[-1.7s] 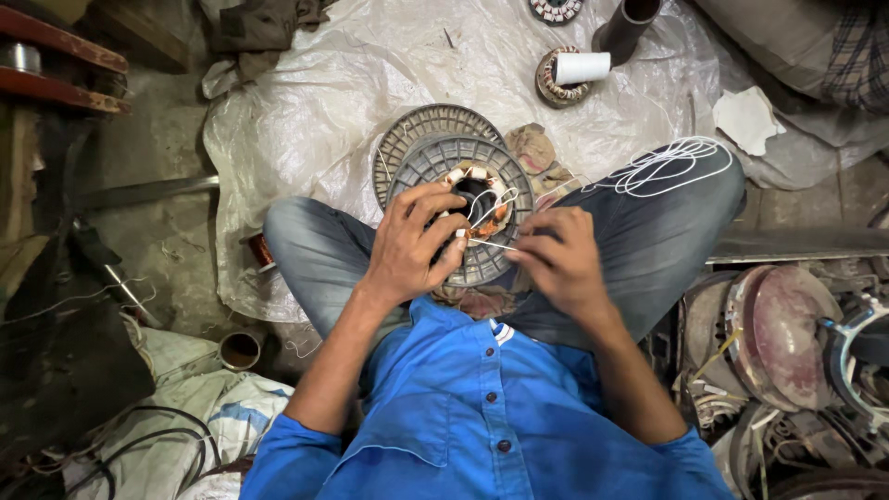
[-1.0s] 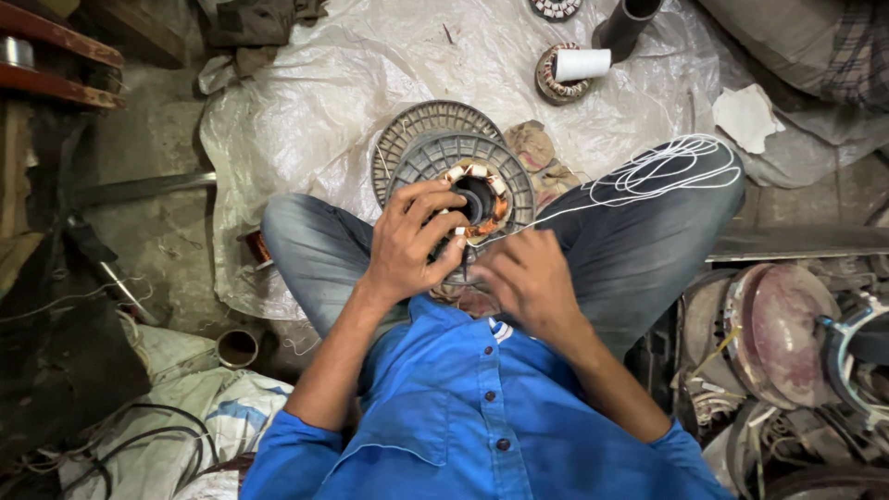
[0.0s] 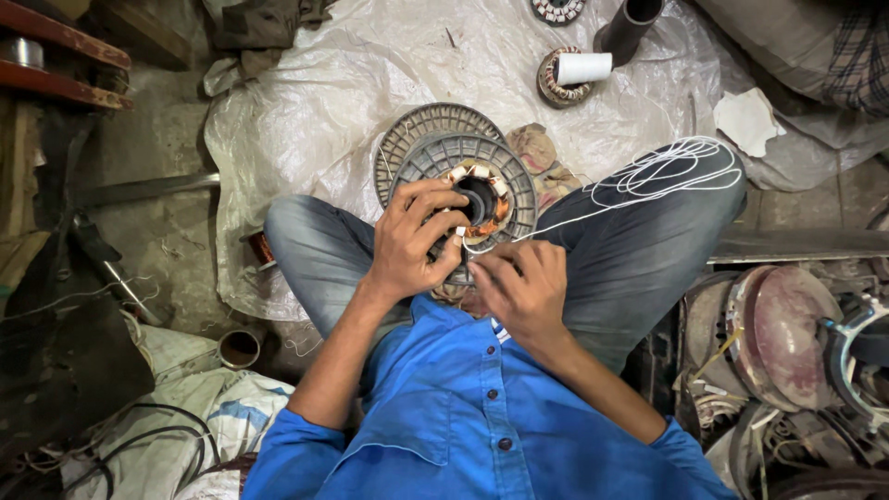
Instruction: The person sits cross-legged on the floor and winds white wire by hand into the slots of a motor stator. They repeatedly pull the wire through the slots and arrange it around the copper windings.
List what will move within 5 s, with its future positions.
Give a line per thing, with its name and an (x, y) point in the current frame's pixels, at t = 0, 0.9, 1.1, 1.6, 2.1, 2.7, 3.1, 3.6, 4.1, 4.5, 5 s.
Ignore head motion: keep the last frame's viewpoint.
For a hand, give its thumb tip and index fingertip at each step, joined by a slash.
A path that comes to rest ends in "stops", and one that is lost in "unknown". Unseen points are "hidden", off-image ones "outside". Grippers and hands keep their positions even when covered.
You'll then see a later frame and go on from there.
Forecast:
left hand: (456, 236)/(460, 223) (455, 237)/(460, 222) (456, 235)/(460, 224) (456, 235)/(460, 224) (456, 235)/(460, 224) (456, 236)/(460, 223) (457, 236)/(461, 224) (462, 237)/(462, 225) (465, 237)/(467, 226) (465, 299)/(471, 290) (449, 288)/(451, 281)
right hand: (472, 264)/(480, 254) (471, 255)/(472, 239) (469, 252)/(474, 242) (474, 254)/(473, 244) (477, 254)/(475, 242) (476, 257)/(477, 240) (477, 261)/(483, 252) (465, 291)/(475, 281) (459, 323)/(466, 312) (488, 314)/(488, 303) (551, 244)/(554, 232)

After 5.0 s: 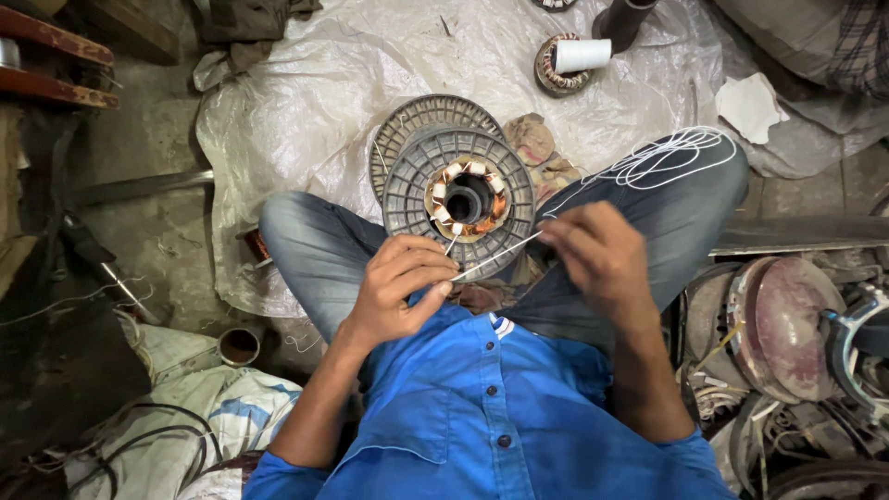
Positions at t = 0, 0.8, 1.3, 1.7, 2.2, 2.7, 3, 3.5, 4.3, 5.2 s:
white wire: (650, 162) (645, 165) (639, 169) (459, 202) (382, 220) (451, 275) (356, 238) (446, 263) (355, 238) (326, 218)
left hand: (446, 285)/(448, 278) (378, 272)/(384, 265) (434, 300)/(442, 286) (337, 243)/(315, 220) (181, 237)/(201, 235) (435, 279)/(432, 270) (198, 216)/(145, 206) (414, 266)/(421, 266) (250, 237)/(265, 242) (401, 266)/(402, 263)
right hand: (549, 239)/(552, 227) (590, 217)/(599, 210) (506, 266)/(510, 255) (506, 242)/(514, 237) (546, 216)/(552, 208) (480, 280)/(483, 266) (510, 248)/(516, 238) (490, 272)/(491, 258) (517, 251)/(519, 238) (478, 322)/(462, 290)

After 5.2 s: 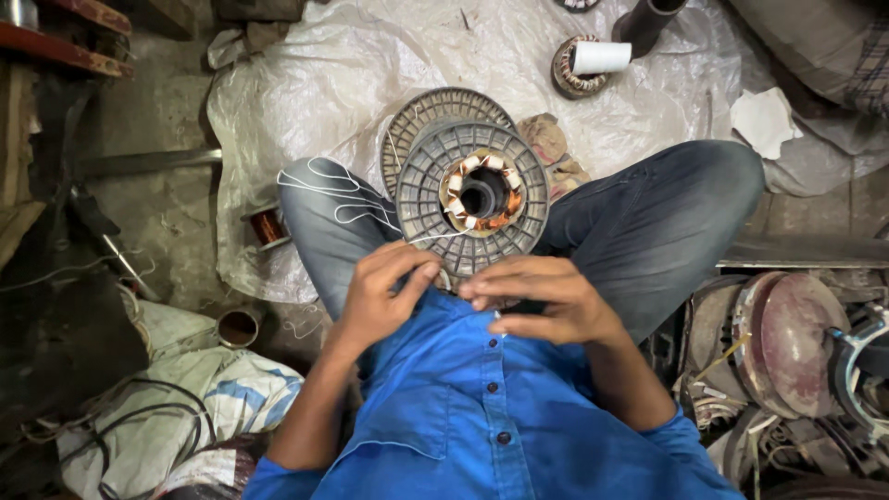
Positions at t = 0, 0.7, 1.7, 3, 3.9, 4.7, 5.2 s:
left hand: (417, 255)/(418, 253) (326, 227)/(314, 231) (330, 242)/(301, 228) (326, 275)/(288, 260) (324, 274)/(281, 264) (298, 286)/(283, 269) (305, 286)/(278, 273)
right hand: (492, 317)/(480, 284) (537, 260)/(523, 237) (549, 248)/(537, 232) (545, 242)/(537, 228) (540, 243)/(533, 230) stops

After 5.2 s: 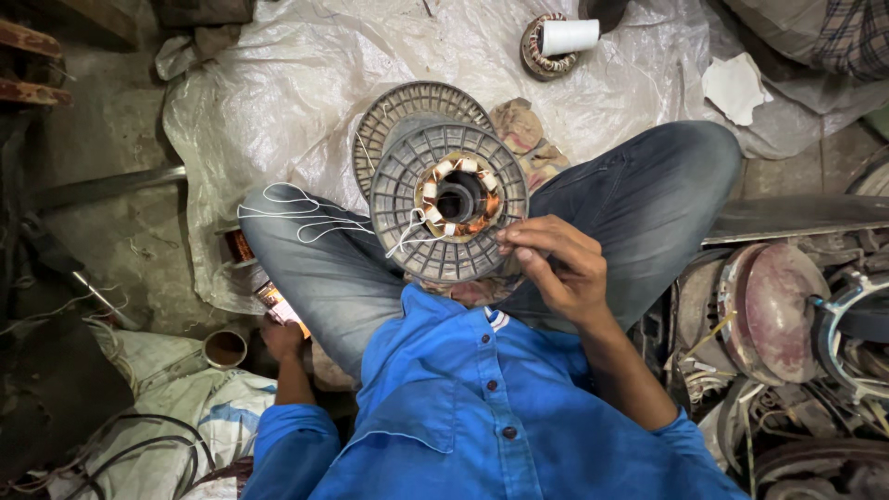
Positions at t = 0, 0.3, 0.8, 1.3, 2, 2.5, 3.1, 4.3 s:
left hand: (291, 304)/(261, 295) (312, 288)/(248, 281) (280, 262)/(280, 250) (361, 262)/(358, 256) (436, 263)/(432, 262) (447, 248)/(436, 238) (442, 242)/(435, 228) (444, 279)/(440, 270)
right hand: (521, 247)/(513, 235) (515, 258)/(512, 243) (520, 288)/(511, 277) (480, 275)/(469, 259) (480, 266)/(481, 249) (500, 218)/(499, 210) (491, 206)/(489, 196) (487, 253)/(491, 232)

